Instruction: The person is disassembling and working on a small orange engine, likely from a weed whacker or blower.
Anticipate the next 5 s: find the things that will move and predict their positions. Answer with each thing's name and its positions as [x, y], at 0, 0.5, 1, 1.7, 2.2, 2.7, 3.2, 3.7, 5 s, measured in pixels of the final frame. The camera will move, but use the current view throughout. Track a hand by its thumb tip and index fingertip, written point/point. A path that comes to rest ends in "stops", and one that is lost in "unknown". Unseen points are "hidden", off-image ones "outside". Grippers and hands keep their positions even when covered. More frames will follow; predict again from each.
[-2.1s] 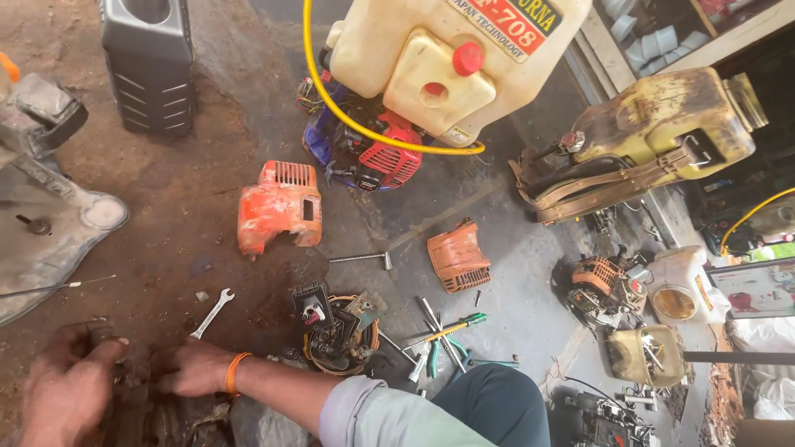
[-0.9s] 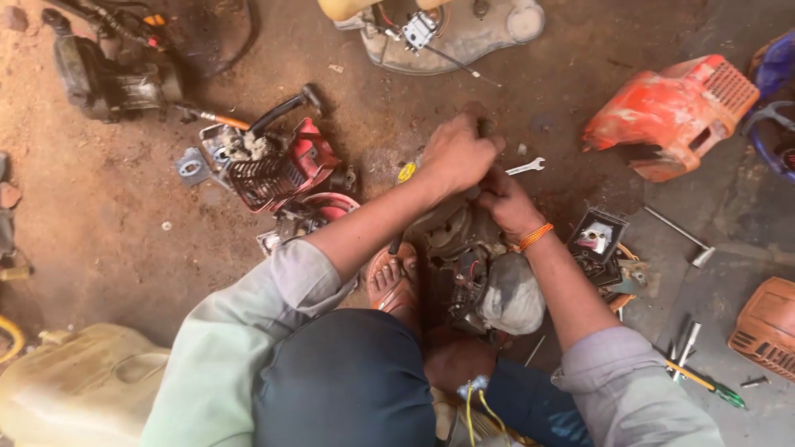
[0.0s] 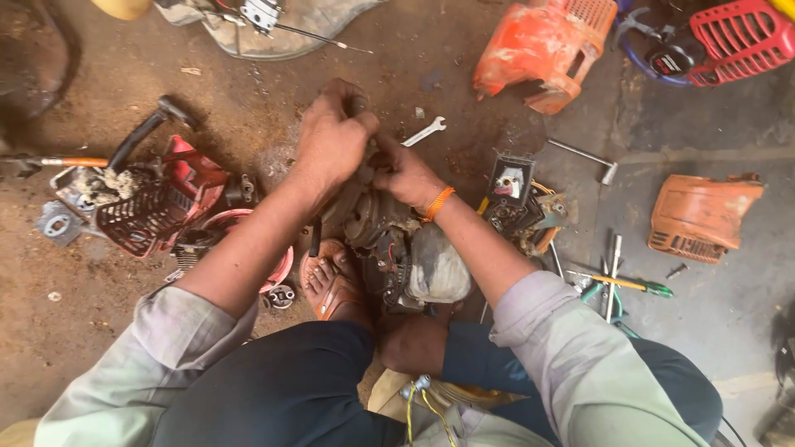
small grey engine with pump assembly: [391, 223] [388, 224] [393, 212] [384, 212] [398, 161] [363, 168] [367, 174] stops
small silver open-end wrench: [424, 133] [424, 133] [424, 133] [483, 163] [540, 192] [370, 146] hidden hidden [366, 120]
left hand: [366, 118]/[357, 98] [379, 101]/[379, 92] [369, 157]/[320, 103] [332, 208]/[284, 132] [325, 158]/[276, 161] [311, 174]/[244, 172] [346, 174]/[342, 160] [345, 156]/[335, 135] [342, 160]/[332, 150]
right hand: [373, 182]/[360, 142] [491, 230]/[492, 218] [528, 192]/[527, 186] [425, 147]/[417, 135] [527, 214]/[530, 187] [369, 154]/[366, 141] [361, 159]/[362, 148] [329, 153]/[336, 133] [351, 86]/[363, 69]

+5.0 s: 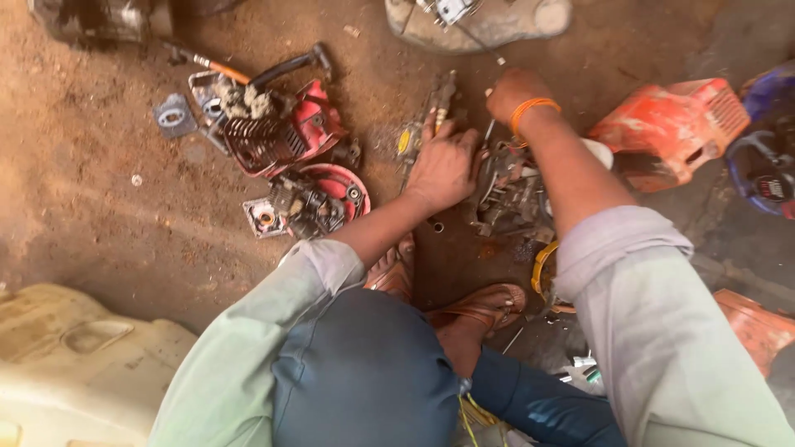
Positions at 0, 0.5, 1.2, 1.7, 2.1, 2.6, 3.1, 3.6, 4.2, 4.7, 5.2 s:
small silver open-end wrench: [489, 129] [487, 160] [487, 141] [563, 159] [551, 220] [517, 282] [518, 256] [503, 272] [606, 384] hidden hidden
left hand: [483, 156]/[472, 144] [474, 161]/[477, 151] [472, 166]/[475, 152] [476, 161]/[481, 142] [474, 165]/[481, 145] [480, 158]/[482, 146] [470, 161]/[479, 144] [488, 151]/[483, 138] [480, 154]/[478, 143] [477, 153]/[480, 143] [460, 152]/[464, 132]
right hand: [497, 94]/[511, 83] [493, 176]/[497, 173] [501, 96]/[507, 92] [571, 158]/[579, 154] [551, 224]/[556, 211] [522, 294]/[522, 275] [514, 261]/[512, 249] [499, 284]/[501, 270] [513, 363]/[517, 352] [511, 384]/[511, 380] unknown

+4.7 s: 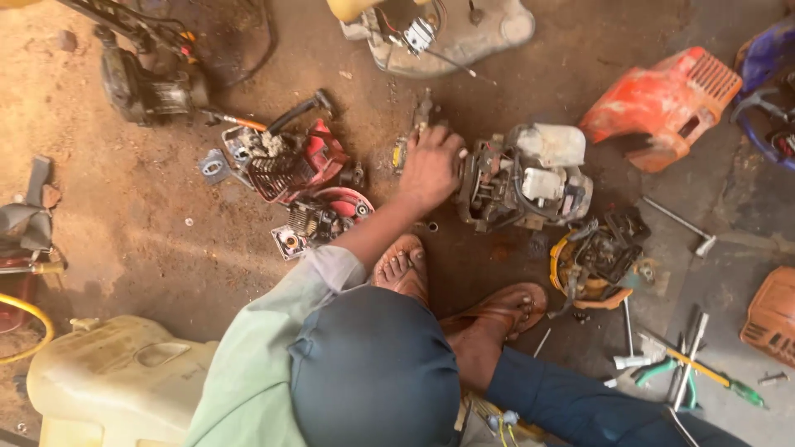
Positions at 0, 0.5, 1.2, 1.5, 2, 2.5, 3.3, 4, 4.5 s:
small grey engine with pump assembly: [499, 174] [491, 170] [485, 164] [479, 165] [494, 166] [479, 165] [481, 170] [496, 149] [493, 155]
small silver open-end wrench: hidden hidden [725, 303] outside outside outside outside [741, 364] [750, 368]
left hand: [460, 157]/[461, 147] [445, 159]/[446, 140] [442, 146]/[441, 138] [436, 140]/[435, 132] [446, 150]/[444, 135] [442, 137]/[435, 131] [436, 143]/[436, 130] [448, 137]/[450, 121] [436, 137]/[441, 129]

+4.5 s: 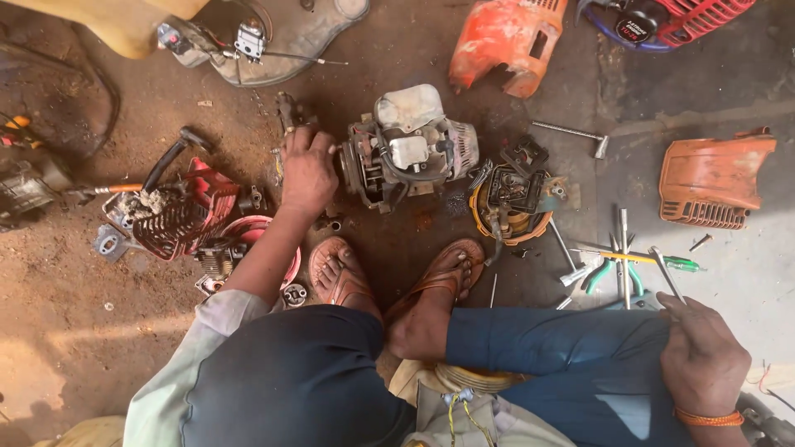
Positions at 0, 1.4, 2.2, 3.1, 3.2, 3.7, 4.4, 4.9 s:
small grey engine with pump assembly: [385, 151] [448, 142] [404, 157] [377, 122] [378, 115] [392, 109] [386, 108] [381, 103]
small silver open-end wrench: [668, 278] [732, 267] [471, 298] [389, 237] [381, 223] [364, 189] hidden hidden
left hand: [328, 151]/[330, 142] [544, 175]/[546, 152] [333, 204]/[309, 197] [327, 168]/[306, 179] [330, 166]/[287, 162] [343, 128]/[309, 113] [353, 125]/[328, 133] [349, 122]/[327, 128]
right hand: [680, 316]/[667, 302] [731, 301]/[733, 284] [475, 328]/[471, 321] [389, 251]/[393, 250] [385, 236]/[391, 234] [363, 200]/[365, 192] [358, 179]/[355, 174] [367, 169]/[359, 174]

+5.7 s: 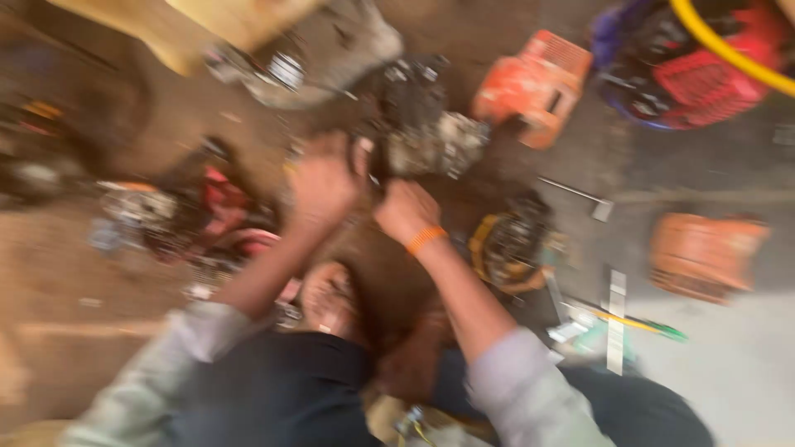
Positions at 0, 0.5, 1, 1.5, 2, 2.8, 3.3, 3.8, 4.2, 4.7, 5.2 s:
small grey engine with pump assembly: [397, 134] [410, 139] [414, 142] [408, 137] [404, 136] [418, 148] stops
small silver open-end wrench: hidden hidden hidden [395, 173] [442, 211] [522, 277] [575, 292] [570, 293] [553, 290] [548, 291] [542, 291]
left hand: [363, 144]/[344, 147] [368, 145]/[354, 147] [369, 144]/[355, 144] [365, 150]/[351, 152] [367, 144]/[353, 145] [333, 259]/[337, 251] [416, 242]/[401, 242] [370, 165]/[368, 165] [383, 169]/[382, 178] [379, 166]/[375, 175] [388, 167]/[384, 172]
right hand: [385, 204]/[390, 206] [384, 210]/[391, 200] [371, 210]/[372, 202] [390, 197]/[396, 200] [376, 212]/[379, 197] [510, 286]/[511, 275] [565, 294]/[558, 284] [562, 299]/[552, 286] [545, 298]/[535, 286] [545, 299]/[533, 287] [537, 297]/[525, 287]

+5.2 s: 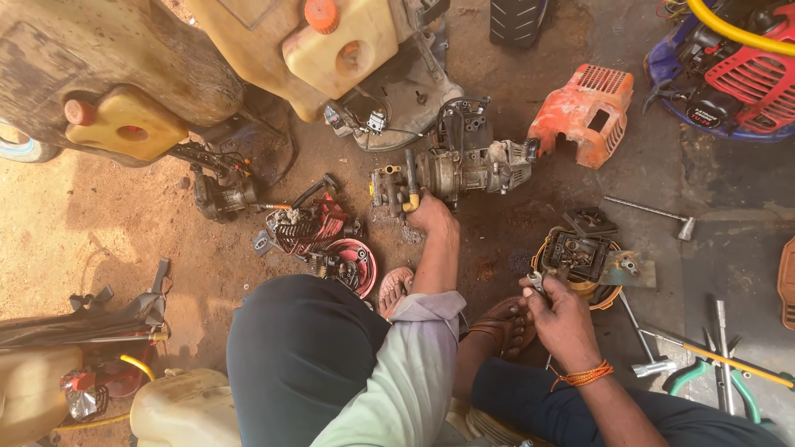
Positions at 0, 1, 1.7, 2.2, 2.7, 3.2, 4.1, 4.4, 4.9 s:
small silver open-end wrench: [538, 287] [529, 285] [524, 291] [519, 292] [522, 291] [520, 290] [521, 292] [520, 292] [514, 294]
left hand: [426, 189]/[424, 195] [416, 183]/[416, 194] [408, 192]/[408, 192] [411, 194]/[403, 200] [389, 218]/[386, 204] [409, 192]/[402, 201] [409, 191]/[400, 196] [409, 191]/[401, 198] [402, 195]/[404, 196]
right hand: [530, 291]/[523, 282] [519, 292]/[514, 285] [514, 299]/[509, 291] [510, 298]/[505, 292] [513, 297]/[508, 291] [511, 298]/[507, 293] stops

